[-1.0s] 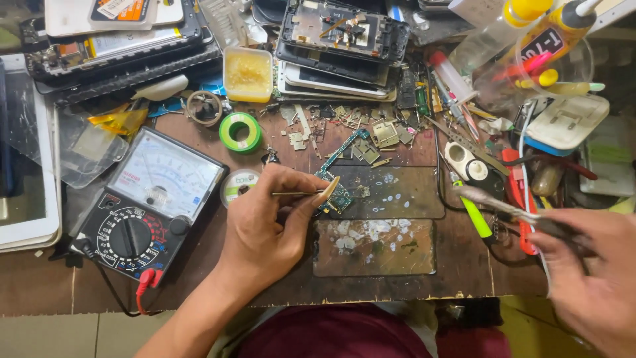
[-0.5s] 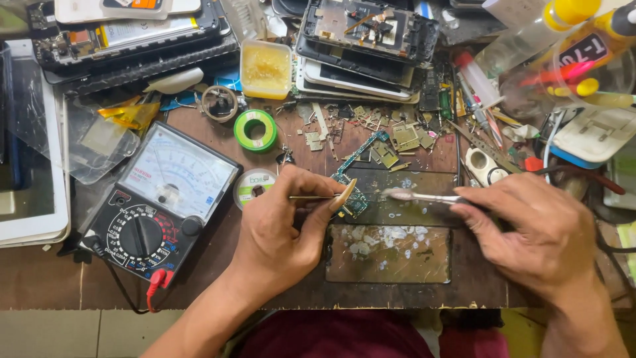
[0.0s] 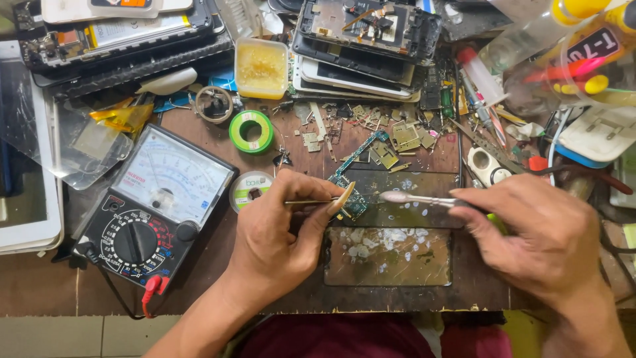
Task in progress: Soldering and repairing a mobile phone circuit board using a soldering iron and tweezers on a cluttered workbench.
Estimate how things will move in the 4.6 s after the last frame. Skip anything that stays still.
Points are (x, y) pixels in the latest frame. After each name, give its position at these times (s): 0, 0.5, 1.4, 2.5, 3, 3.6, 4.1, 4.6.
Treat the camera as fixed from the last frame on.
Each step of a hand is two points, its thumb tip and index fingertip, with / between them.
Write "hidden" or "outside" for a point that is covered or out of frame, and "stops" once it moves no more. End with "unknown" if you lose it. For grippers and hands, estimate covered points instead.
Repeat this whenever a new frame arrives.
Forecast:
toothbrush with white neck and dark grip: (449, 203) (466, 197) (512, 208) (476, 216) (462, 217) (469, 209) (473, 212) (475, 216)
metal tweezers: (312, 202) (312, 200) (322, 197) (331, 212) stops
left hand: (336, 205)/(323, 200) (340, 205)/(321, 198) (334, 203)/(314, 190) (345, 216)/(333, 207) (346, 211)/(335, 206) (343, 211)/(334, 206) (347, 212)/(338, 205) (349, 216)/(338, 210)
right hand: (455, 208)/(458, 197) (468, 198)/(478, 196) (521, 210)/(529, 200) (479, 214)/(489, 207) (463, 214)/(472, 210) (474, 210)/(484, 199) (476, 213)/(485, 202) (479, 220)/(487, 208)

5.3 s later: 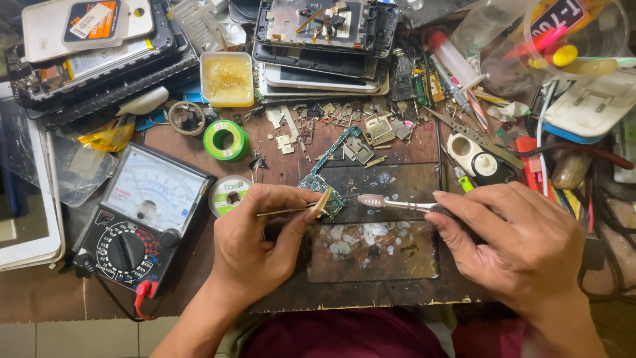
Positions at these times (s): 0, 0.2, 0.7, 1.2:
toothbrush with white neck and dark grip: (428, 208) (434, 200) (449, 194) (468, 189)
left hand: (312, 212)/(299, 207) (313, 209)/(295, 204) (315, 209)/(298, 201) (307, 207)/(288, 201)
right hand: (431, 208)/(438, 197) (435, 199)/(446, 194) (454, 192)/(465, 186) (487, 194)/(485, 179)

